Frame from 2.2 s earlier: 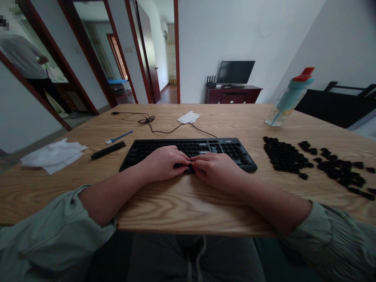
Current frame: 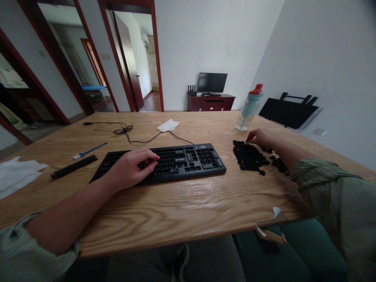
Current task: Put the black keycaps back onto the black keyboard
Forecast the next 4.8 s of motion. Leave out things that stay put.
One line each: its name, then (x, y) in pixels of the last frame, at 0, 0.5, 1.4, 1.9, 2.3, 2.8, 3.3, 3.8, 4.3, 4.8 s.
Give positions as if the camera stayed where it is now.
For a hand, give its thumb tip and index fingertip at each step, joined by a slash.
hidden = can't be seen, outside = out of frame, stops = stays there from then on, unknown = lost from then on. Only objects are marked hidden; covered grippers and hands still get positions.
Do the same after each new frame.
black keycap: hidden (239, 143) (185, 162) (179, 154) (177, 160) (112, 153) (111, 155) (110, 155) (113, 155) (114, 155)
left hand: (156, 164)/(158, 161) (156, 164)/(158, 161) (182, 166)/(190, 157) (180, 160)/(176, 152) (176, 165)/(177, 159) (110, 156)/(111, 154) (111, 157)/(116, 153) (107, 160)/(113, 156) (113, 160)/(112, 158) (112, 156)/(115, 152)
right hand: (248, 142)/(248, 142) (242, 142)/(241, 144) (186, 158)/(185, 164) (220, 128)/(216, 129) (202, 148)/(203, 150) (198, 157)/(201, 159) stops

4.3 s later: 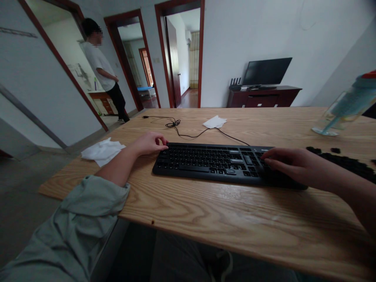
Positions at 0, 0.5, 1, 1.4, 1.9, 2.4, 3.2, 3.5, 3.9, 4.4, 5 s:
black keycap: (167, 144) (168, 144) (166, 143) (166, 144) (166, 143) (167, 143) (165, 143) (166, 143) (161, 136) (163, 138) (168, 142)
left hand: (168, 148)/(166, 146) (167, 144)/(168, 141) (165, 145)/(166, 143) (163, 147)/(167, 145) (167, 146)/(167, 143) (167, 146)/(166, 145) (165, 145)/(166, 143) (168, 147)/(167, 144) (163, 139)/(161, 136) (163, 140)/(166, 136) (167, 144)/(170, 144)
right hand: (264, 161)/(261, 163) (264, 161)/(261, 164) (264, 162)/(262, 164) (264, 162)/(262, 164) (289, 139)/(286, 140) (289, 140)/(286, 141) (286, 143)/(284, 144) (284, 143)/(283, 145) (284, 144)/(282, 145) (283, 145)/(281, 146) (281, 146)/(280, 147)

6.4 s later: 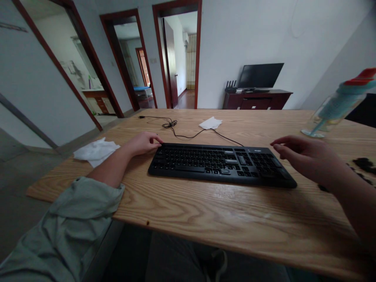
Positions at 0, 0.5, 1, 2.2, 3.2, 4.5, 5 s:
black keycap: (162, 144) (200, 165) (282, 210) (371, 200) hidden hidden hidden
left hand: (162, 145)/(162, 144) (205, 156)/(200, 151) (271, 223)/(257, 213) (247, 216)/(241, 212) (245, 218)/(241, 217) unknown
right hand: (273, 147)/(272, 148) (247, 176)/(238, 164) (290, 218)/(276, 206) outside/(370, 201) (323, 141)/(323, 143) (363, 158)/(358, 157) (332, 153)/(328, 153)

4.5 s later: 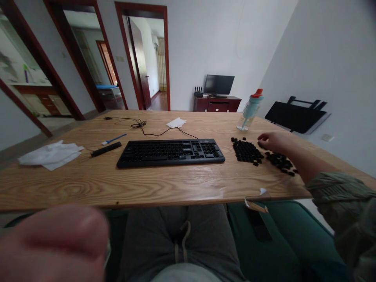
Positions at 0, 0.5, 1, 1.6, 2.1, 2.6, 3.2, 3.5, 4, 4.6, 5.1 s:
black keycap: hidden hidden hidden (232, 147) (187, 141) (146, 126) (136, 142) (155, 152) (201, 177) stops
right hand: (259, 141)/(259, 142) (246, 140)/(245, 140) (283, 152)/(290, 157) (233, 147)/(230, 149) (186, 135)/(185, 142) (186, 138)/(185, 140) (191, 153)/(189, 153) (197, 169)/(195, 167) (245, 172)/(243, 171) (284, 173)/(281, 171) (281, 172)/(282, 170)

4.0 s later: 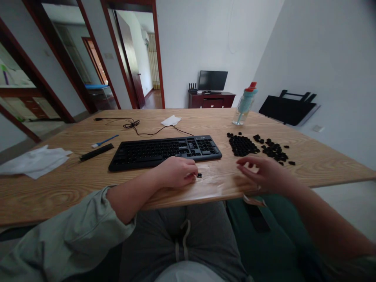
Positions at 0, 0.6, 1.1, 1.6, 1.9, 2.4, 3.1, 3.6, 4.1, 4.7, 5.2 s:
black keycap: (199, 175) (199, 175) (199, 175) (199, 175) (199, 175) (199, 175) (199, 175) (199, 175) (199, 175) (199, 175) (187, 171)
handful of black keycaps: hidden (280, 160) (282, 162) (279, 160) (278, 161) (252, 164) (209, 171) stops
left hand: (193, 175)/(195, 176) (189, 166)/(197, 158) (190, 167)/(197, 160) (190, 169)/(197, 163) (191, 171)/(197, 166) (191, 173)/(194, 172) (189, 171)/(192, 171) (203, 169)/(205, 167) (199, 162)/(199, 161) (187, 158)/(184, 153) (183, 174)/(185, 173)
right hand: (242, 167)/(240, 166) (280, 165)/(276, 163) (277, 164)/(278, 163) (276, 164)/(276, 162) (276, 165)/(271, 162) (272, 166)/(277, 170) (204, 173)/(208, 172) (213, 160)/(211, 159) (217, 157)/(215, 154) (190, 164)/(187, 161) (192, 174)/(188, 170)

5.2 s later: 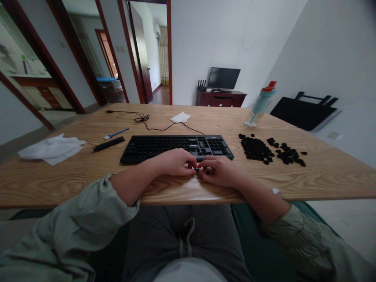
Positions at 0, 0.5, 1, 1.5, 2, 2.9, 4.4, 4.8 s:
black keycap: hidden (206, 174) (203, 163) (191, 169) (186, 172) hidden (185, 170) hidden
black keycap: hidden hidden hidden hidden hidden hidden (231, 171) (225, 165)
left hand: (193, 172)/(195, 171) (194, 172)/(195, 170) (199, 167)/(204, 164) (190, 173)/(189, 170) (186, 177)/(186, 172) (184, 168)/(187, 170) (186, 165)/(186, 164) (191, 168)/(194, 163)
right hand: (202, 173)/(197, 169) (211, 177)/(206, 175) (203, 159)/(204, 168) (202, 175)/(200, 168) (204, 175)/(201, 173) (205, 176)/(202, 173) (233, 175)/(227, 171) (224, 169)/(220, 167)

